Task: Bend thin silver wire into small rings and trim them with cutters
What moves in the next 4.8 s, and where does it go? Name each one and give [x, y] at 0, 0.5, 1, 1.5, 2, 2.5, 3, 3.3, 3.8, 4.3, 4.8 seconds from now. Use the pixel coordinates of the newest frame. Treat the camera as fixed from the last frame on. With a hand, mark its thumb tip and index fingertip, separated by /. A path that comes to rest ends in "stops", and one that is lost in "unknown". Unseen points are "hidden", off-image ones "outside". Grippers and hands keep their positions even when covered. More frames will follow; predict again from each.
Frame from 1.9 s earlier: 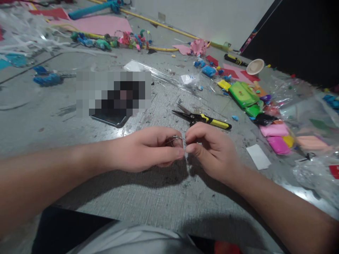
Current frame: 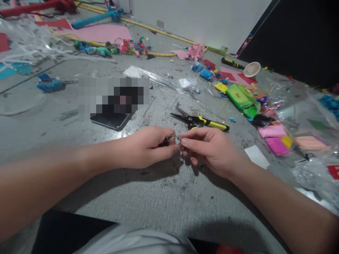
bent thin silver wire: [175, 140] [176, 140] [175, 139] [176, 138] [177, 137] [178, 137] [178, 135] [179, 136] [178, 135] [178, 137] [184, 147]
left hand: [179, 149]/[166, 153] [180, 147]/[167, 152] [180, 149]/[166, 153] [179, 148]/[167, 152] [181, 145]/[170, 152] [180, 144]/[169, 149] [179, 143]/[167, 148] [178, 144]/[168, 147] [178, 142]/[167, 145] [179, 144]/[168, 148] [184, 159]/[174, 160]
right hand: [179, 142]/[178, 140] [181, 142]/[176, 141] [181, 142]/[178, 145] [178, 139]/[178, 141] [181, 137]/[179, 143] [179, 136]/[181, 142] [180, 136]/[180, 141] [181, 141]/[181, 140] [183, 134]/[179, 139] [179, 139]/[181, 142] [192, 153]/[191, 151]

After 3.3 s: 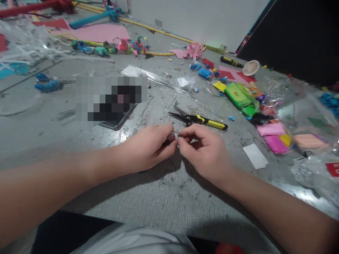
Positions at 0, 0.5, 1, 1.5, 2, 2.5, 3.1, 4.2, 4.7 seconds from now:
bent thin silver wire: [176, 135] [175, 134] [175, 136] [180, 146] [179, 145] [174, 130] [175, 134] [176, 136] [175, 141]
left hand: [176, 143]/[165, 146] [175, 141]/[164, 144] [177, 143]/[165, 147] [181, 158]/[171, 159] [177, 153]/[167, 154] [174, 137]/[163, 143] [177, 141]/[164, 145] [179, 148]/[165, 149] [176, 153]/[164, 153]
right hand: [178, 140]/[178, 139] [180, 133]/[176, 138] [176, 138]/[178, 141] [189, 151]/[188, 150] [185, 146]/[184, 150] [175, 138]/[181, 133] [178, 136]/[178, 134] [180, 138]/[181, 140] [181, 146]/[180, 146]

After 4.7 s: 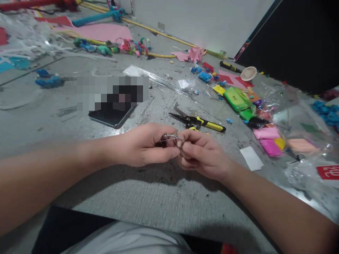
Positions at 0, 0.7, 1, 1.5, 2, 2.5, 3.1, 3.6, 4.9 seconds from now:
bent thin silver wire: [176, 140] [175, 136] [176, 133] [176, 135] [176, 132] [178, 134] [178, 132] [178, 133] [179, 149]
left hand: [176, 152]/[165, 152] [182, 146]/[165, 153] [182, 142]/[170, 150] [183, 147]/[168, 153] [178, 138]/[170, 142] [181, 144]/[169, 148] [182, 135]/[176, 143] [181, 133]/[167, 146] [187, 150]/[173, 162]
right hand: [182, 145]/[180, 146] [179, 144]/[181, 143] [180, 141]/[181, 137] [180, 141]/[181, 141] [181, 135]/[180, 135] [186, 137]/[183, 140] [185, 130]/[183, 137] [178, 138]/[183, 135] [189, 150]/[185, 158]

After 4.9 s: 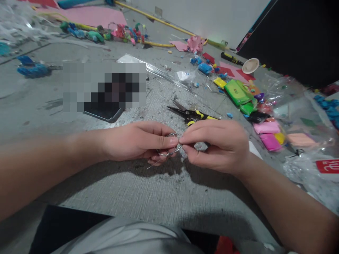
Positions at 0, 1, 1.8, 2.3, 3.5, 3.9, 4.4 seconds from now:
bent thin silver wire: [176, 143] [175, 131] [177, 143] [177, 146] stops
left hand: [186, 145]/[170, 157] [179, 131]/[164, 145] [183, 142]/[170, 155] [178, 151]/[165, 160] [184, 151]/[173, 162] [185, 155]/[173, 161] [183, 153]/[169, 159]
right hand: [187, 145]/[183, 153] [179, 129]/[180, 133] [187, 144]/[181, 149] [187, 150]/[179, 143] [183, 151]/[179, 139] [185, 155]/[182, 140] [183, 149]/[190, 139]

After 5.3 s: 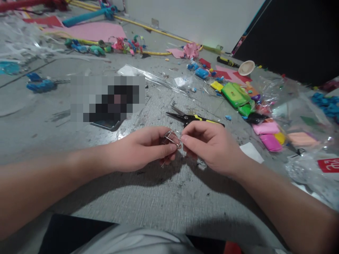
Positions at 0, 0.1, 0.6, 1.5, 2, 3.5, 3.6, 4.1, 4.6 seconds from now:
bent thin silver wire: [175, 140] [174, 141] [167, 129] [152, 114] [151, 115] [153, 113] [151, 111] [149, 108] [164, 124]
left hand: [181, 149]/[177, 154] [181, 151]/[176, 154] [177, 139]/[173, 137] [163, 122]/[163, 117] [161, 124]/[161, 126] [164, 119]/[165, 112] [164, 117]/[164, 110] [168, 116]/[154, 112] [170, 118]/[165, 116]
right hand: [181, 138]/[182, 145] [180, 140]/[183, 146] [191, 125]/[192, 117] [197, 129]/[196, 114] [198, 128]/[197, 118] [195, 126]/[198, 111] [192, 125]/[197, 109] [184, 124]/[187, 118] [171, 130]/[169, 135]

